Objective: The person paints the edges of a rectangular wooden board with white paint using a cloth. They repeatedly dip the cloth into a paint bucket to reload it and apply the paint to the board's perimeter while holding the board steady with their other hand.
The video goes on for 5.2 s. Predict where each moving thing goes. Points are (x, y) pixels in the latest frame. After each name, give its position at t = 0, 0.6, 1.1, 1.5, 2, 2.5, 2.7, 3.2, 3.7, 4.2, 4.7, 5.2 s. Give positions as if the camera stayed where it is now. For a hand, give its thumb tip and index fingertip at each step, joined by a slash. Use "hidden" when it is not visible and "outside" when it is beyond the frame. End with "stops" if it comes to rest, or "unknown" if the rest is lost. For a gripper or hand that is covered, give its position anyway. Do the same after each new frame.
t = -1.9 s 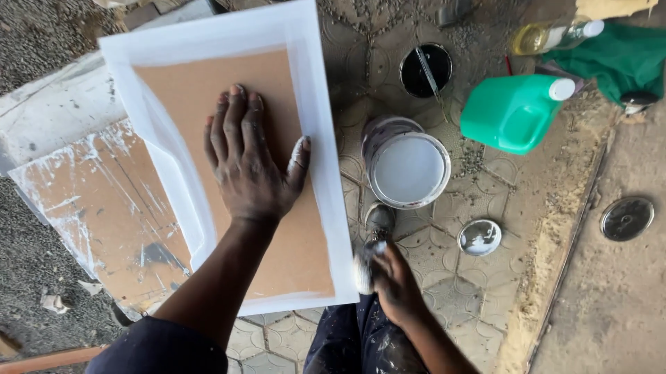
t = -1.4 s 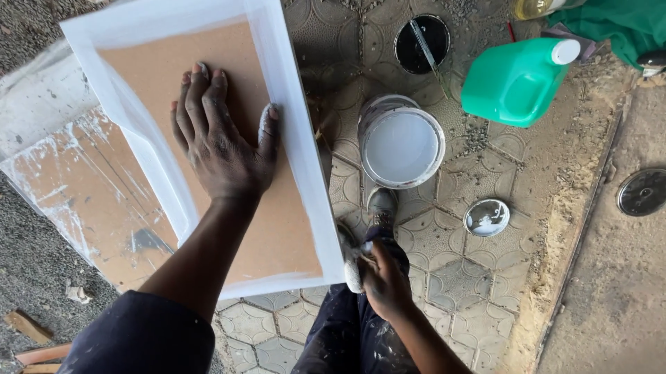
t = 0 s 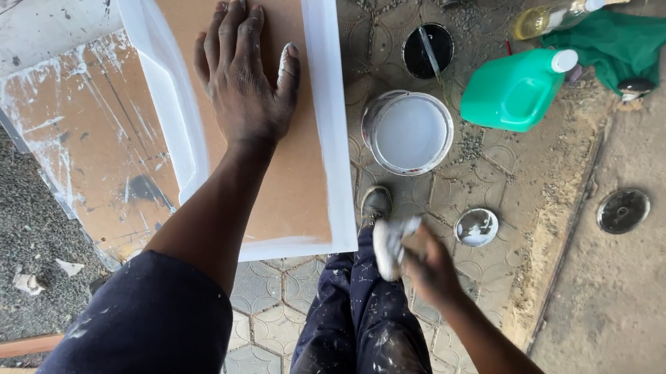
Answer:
wooden board with white-painted border: (245, 93) (245, 95) (249, 68) (244, 67) (248, 62) (249, 62) (250, 63) (251, 63) (249, 60) (247, 77) (247, 92) (243, 79)
paint-soaked cloth wad: (390, 247) (415, 185) (407, 123) (405, 130) (397, 151) (397, 149) (404, 155) (396, 148) (406, 140) (393, 158) (387, 146) (400, 94)
left hand: (290, 44)/(258, 7) (301, 68)/(264, 29) (310, 70)/(270, 37) (312, 71)/(270, 35) (314, 72)/(272, 35) (314, 72)/(273, 36) (314, 72)/(272, 36) (313, 72)/(272, 36) (314, 70)/(271, 34) (308, 72)/(267, 38) (293, 65)/(263, 30) (272, 41)/outside
right hand: (392, 240)/(393, 225) (418, 183)/(417, 182) (404, 125)/(409, 116) (405, 126)/(411, 127) (397, 135)/(394, 143) (394, 144)/(395, 151) (404, 134)/(395, 143) (395, 141)/(402, 148) (416, 143)/(411, 137) (403, 154)/(379, 152) (408, 142)/(380, 130) (418, 92)/(390, 87)

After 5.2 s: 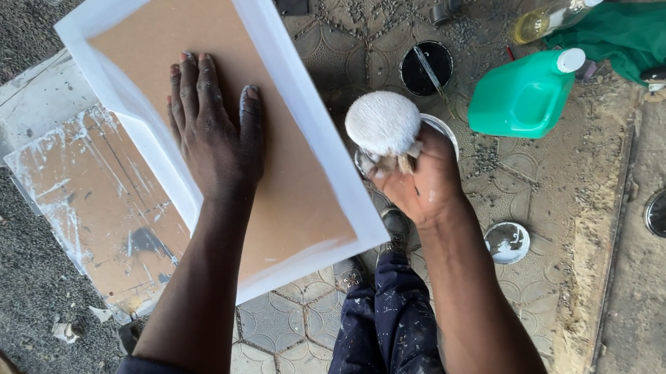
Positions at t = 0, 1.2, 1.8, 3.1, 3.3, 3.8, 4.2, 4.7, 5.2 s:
wooden board with white-painted border: (224, 130) (231, 106) (212, 105) (203, 112) (206, 120) (218, 139) (234, 138) (224, 134) (191, 148)
paint-soaked cloth wad: (383, 126) (339, 104) outside (410, 256) (375, 300) (321, 284) (303, 255) (304, 250) (349, 122)
left hand: (248, 91)/(203, 57) (274, 124)/(222, 91) (267, 120)/(212, 88) (263, 128)/(207, 94) (265, 139)/(207, 101) (215, 68)/(156, 5) outside outside (28, 94)/(25, 126)
right hand: (401, 122)/(373, 120) (339, 89)/(332, 94) outside (415, 235)/(406, 230) (415, 288)/(391, 265) (348, 275)/(343, 256) (324, 260)/(322, 249) (325, 259)/(319, 252) (383, 105)/(367, 102)

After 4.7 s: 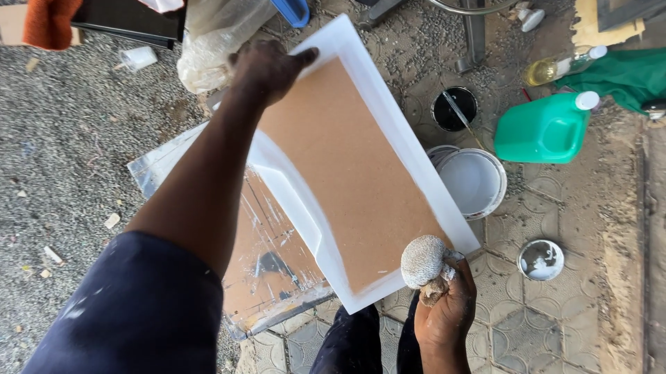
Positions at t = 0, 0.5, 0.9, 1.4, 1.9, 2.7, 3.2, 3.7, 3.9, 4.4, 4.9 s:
wooden board with white-painted border: (346, 175) (319, 187) (321, 190) (332, 184) (335, 182) (335, 185) (339, 184) (342, 179) (339, 177) (337, 180) (335, 182)
paint-soaked cloth wad: (427, 264) (467, 162) (479, 180) (449, 169) (484, 248) (462, 240) (453, 133) (460, 196) (456, 216) (426, 123) (446, 232)
left hand: (314, 47)/(284, 73) (227, 153)/(199, 176) (421, 191)/(398, 226) (424, 170)/(399, 212) (422, 157)/(400, 204) (414, 154)/(399, 209) (424, 161)/(406, 209) (429, 159)/(408, 205) (427, 159)/(407, 205) (423, 155)/(405, 205) (424, 149)/(406, 204)
right hand: (447, 270)/(442, 265) (497, 149)/(483, 147) (500, 179)/(486, 167) (456, 165)/(449, 165) (490, 252)/(481, 239) (475, 238)/(463, 238) (455, 127)/(444, 129) (460, 184)/(447, 188) (456, 208)/(445, 204) (431, 108)/(427, 117) (430, 212)/(420, 221)

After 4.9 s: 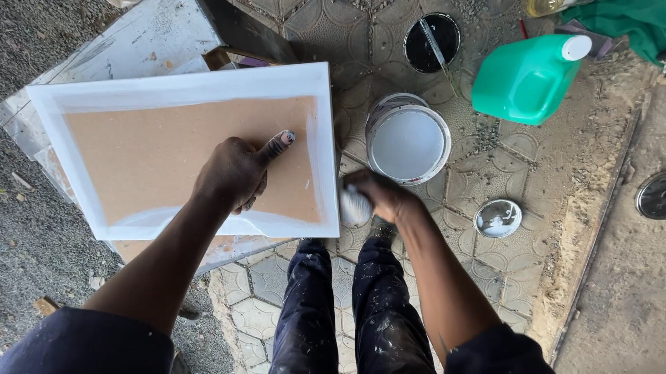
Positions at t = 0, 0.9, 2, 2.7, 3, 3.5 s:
wooden board with white-painted border: (196, 158) (188, 163) (174, 166) (185, 169) (165, 166) (165, 166)
paint-soaked cloth wad: (355, 206) (355, 142) (337, 244) (305, 171) (211, 145) (204, 87)
left hand: (291, 127)/(262, 193) (286, 124)/(259, 193) (267, 126)/(252, 196) (251, 189)/(261, 220) (226, 252)/(241, 253) (219, 249)/(232, 242)
right hand: (339, 183)/(330, 192) (335, 123)/(332, 128) (343, 251)/(326, 245) (306, 154)/(314, 136) (202, 161)/(227, 109) (187, 59)/(194, 58)

